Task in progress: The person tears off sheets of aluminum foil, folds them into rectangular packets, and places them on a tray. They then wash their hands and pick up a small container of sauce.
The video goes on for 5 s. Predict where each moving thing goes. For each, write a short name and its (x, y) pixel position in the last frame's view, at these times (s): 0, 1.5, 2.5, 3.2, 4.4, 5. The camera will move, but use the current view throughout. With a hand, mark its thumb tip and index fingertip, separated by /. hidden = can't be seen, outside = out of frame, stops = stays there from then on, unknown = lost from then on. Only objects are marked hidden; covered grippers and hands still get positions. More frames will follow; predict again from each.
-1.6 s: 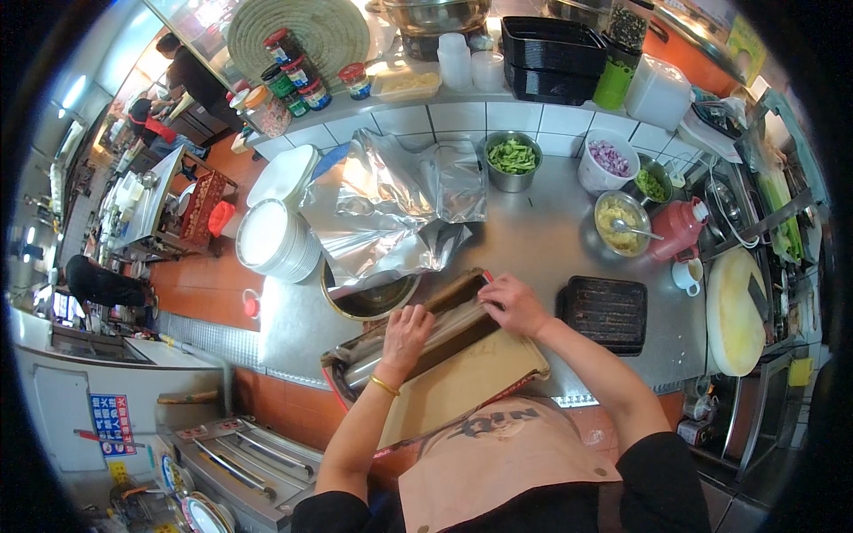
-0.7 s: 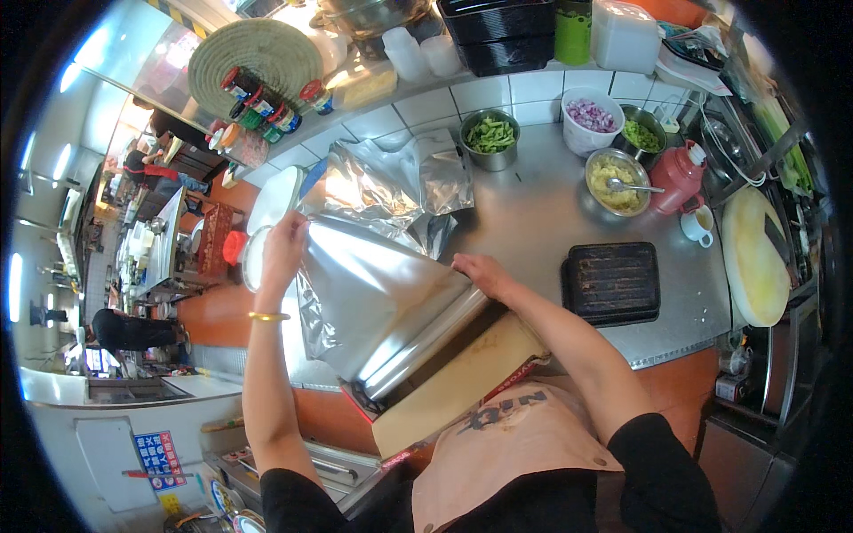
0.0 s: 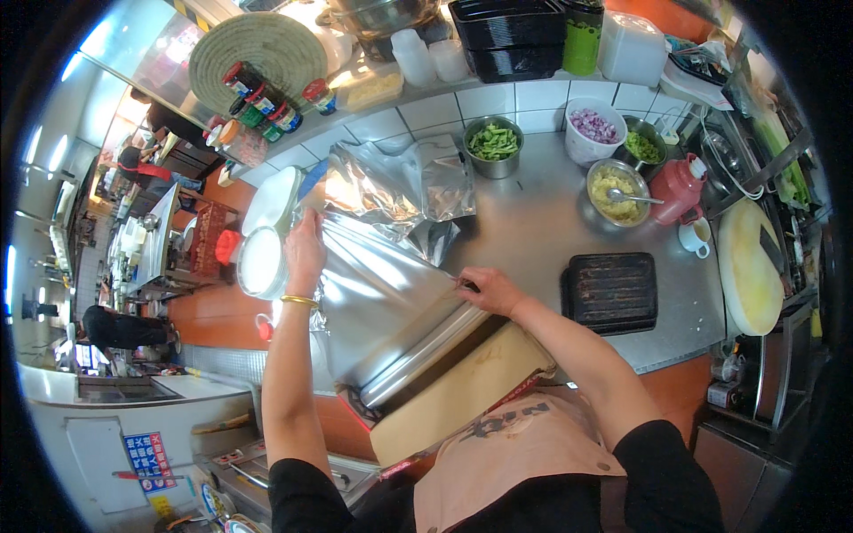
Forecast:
red and white cardboard foil box: (446, 373) (439, 380) (437, 371) (426, 342) (681, 405) hidden
aluminum foil sheet: (376, 290) (242, 224) (419, 185) stops
left hand: (319, 217)/(314, 219) (169, 203)/(168, 204) (303, 376)/(308, 350) (357, 395)/(355, 384) (684, 329)/(673, 312) unknown
right hand: (459, 293)/(461, 283) (471, 301)/(473, 291) (532, 362)/(531, 310) (499, 325)/(501, 302) (677, 406)/(670, 393) unknown

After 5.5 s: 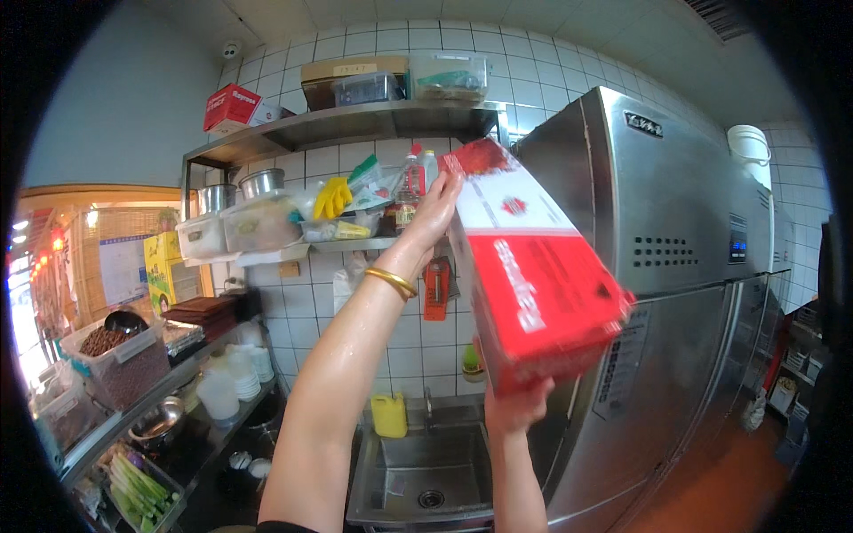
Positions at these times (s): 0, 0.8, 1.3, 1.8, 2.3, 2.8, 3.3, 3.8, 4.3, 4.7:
red and white cardboard foil box: (526, 260) (495, 211) hidden hidden hidden hidden hidden hidden hidden hidden
left hand: (458, 179)/(446, 179) (418, 395)/(428, 390) outside unknown
right hand: (554, 384)/(538, 335) (498, 233)/(496, 233) outside/(242, 520) unknown

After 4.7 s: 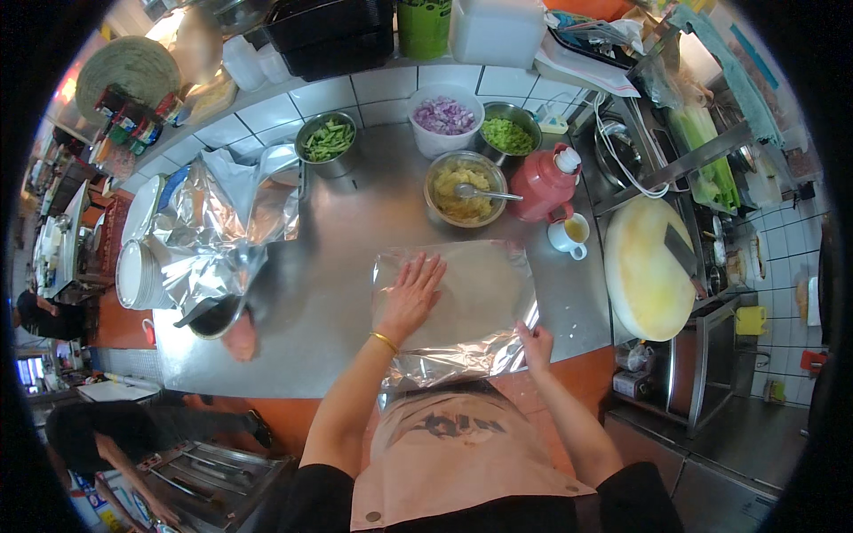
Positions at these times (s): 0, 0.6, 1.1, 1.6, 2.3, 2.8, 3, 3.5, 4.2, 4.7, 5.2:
aluminum foil sheet: (454, 312) (456, 308) (453, 312) (452, 320) (378, 328) (338, 361) (344, 377) (363, 388) (357, 405) (357, 409) (333, 394)
black rectangular tray: hidden hidden (451, 304) (449, 315) (404, 318) (392, 330) (395, 338) (393, 353) (391, 353) (384, 362) (386, 341)
left hand: (439, 293)/(444, 263) (436, 287)/(440, 260) (413, 268)/(412, 262) (415, 289)/(420, 282) (338, 224)/(319, 226) (378, 225)/(393, 196) (388, 244)/(406, 223) (394, 224)/(385, 225) (395, 246)/(383, 244) (401, 303)/(416, 287) (406, 240)/(432, 233)
right hand: (520, 323)/(524, 333) (477, 272)/(470, 254) (477, 265)/(478, 257) (484, 297)/(489, 283) (448, 269)/(449, 218) (433, 282)/(432, 231) (432, 285)/(433, 227) (424, 307)/(421, 251) (429, 316)/(432, 265) (423, 333)/(428, 259) (438, 280)/(440, 253)

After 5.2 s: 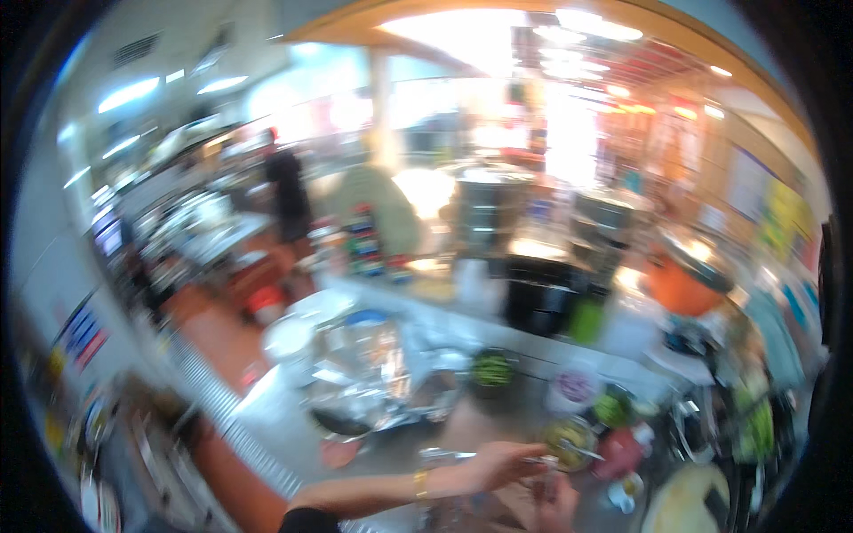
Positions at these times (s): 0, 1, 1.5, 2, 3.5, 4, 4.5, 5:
aluminum foil sheet: (480, 498) (495, 485) (468, 480) (479, 455) (466, 501) (494, 490) (457, 494) (505, 484)
black rectangular tray: (481, 507) (501, 482) (474, 479) (491, 461) (477, 502) (503, 490) (468, 495) (504, 502)
left hand: (534, 453)/(545, 456) (496, 434)/(491, 437) (517, 438)/(513, 432) (504, 498)/(539, 468) (514, 476)/(508, 462) (463, 458)/(456, 451) (487, 461)/(465, 456) (482, 507)/(505, 502)
right hand: (534, 484)/(543, 469) (558, 465)/(563, 447) (546, 453)/(563, 431) (547, 453)/(556, 423) (519, 481)/(523, 467) (565, 476)/(568, 468) (533, 486)/(546, 459) (538, 480)/(548, 454)

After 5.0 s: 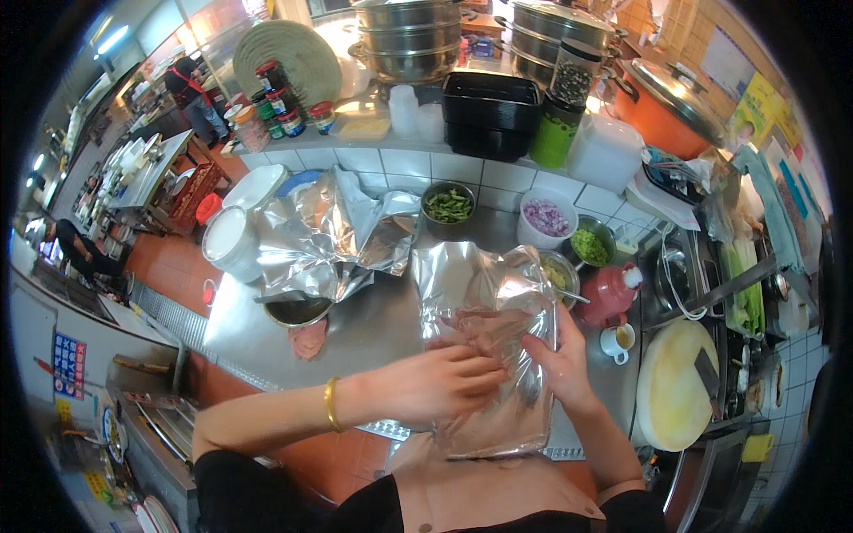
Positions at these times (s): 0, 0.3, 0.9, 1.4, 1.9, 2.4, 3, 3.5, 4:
aluminum foil sheet: (486, 349) (494, 370) (479, 382) (480, 378) (479, 381) (470, 397) (479, 397) (470, 388) (401, 349)
black rectangular tray: (489, 373) (494, 389) (478, 394) (476, 387) (474, 389) (470, 397) (479, 397) (470, 388) (401, 349)
left hand: (463, 385)/(490, 377) (421, 326)/(419, 312) (479, 318)/(490, 281) (512, 314)/(528, 305) (519, 322)/(519, 315) (536, 343)/(515, 355) (502, 297)/(509, 319) (426, 350)/(448, 356) (372, 334)/(373, 328)
right hand: (525, 339)/(532, 305) (521, 363)/(534, 326) (504, 386)/(510, 343) (501, 383)/(506, 343) (498, 385)/(504, 347) (501, 400)/(514, 361) (513, 392)/(521, 358) (499, 362)/(498, 353) (425, 326)/(426, 327)

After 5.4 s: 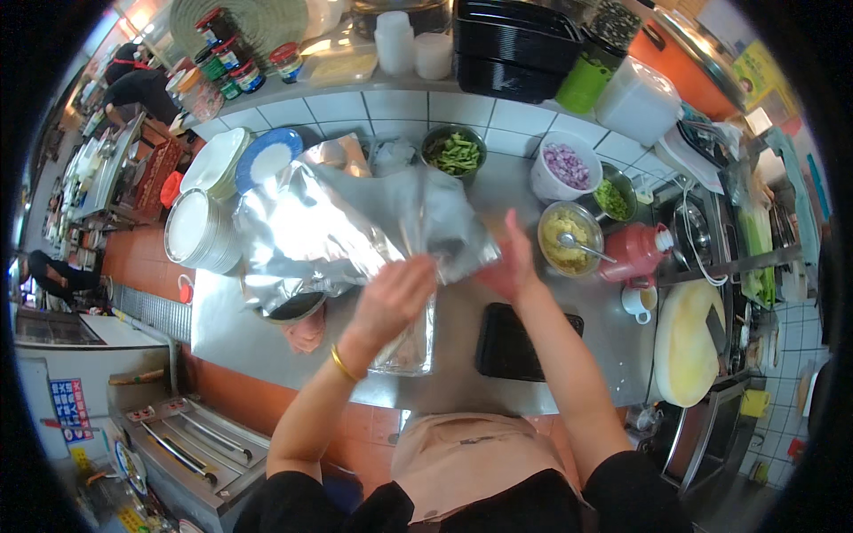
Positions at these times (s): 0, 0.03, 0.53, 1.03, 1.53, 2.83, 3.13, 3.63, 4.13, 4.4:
aluminum foil sheet: (393, 224) (410, 234) (522, 345) (532, 344) (532, 345) (526, 355) (531, 368) (540, 379) (531, 344) (521, 322)
black rectangular tray: (520, 342) (520, 342) hidden hidden hidden (531, 346) (536, 357) (544, 373) (567, 359) (560, 342)
left hand: (413, 283)/(420, 270) (430, 305)/(439, 291) (511, 369)/(531, 350) (526, 337)/(543, 316) (523, 338)/(540, 316) (505, 307)/(508, 299) (505, 324)/(507, 319) (535, 347)/(542, 341) (555, 320)/(598, 285) (382, 257)/(384, 210)
right hand: (495, 220)/(459, 233) (511, 220)/(474, 232) (570, 358)/(571, 356) (581, 361)/(582, 360) (560, 328)/(558, 316) (569, 321)/(569, 313) (575, 333)/(580, 329) (563, 341)/(567, 327) (572, 281)/(588, 231) (579, 273)/(594, 225)

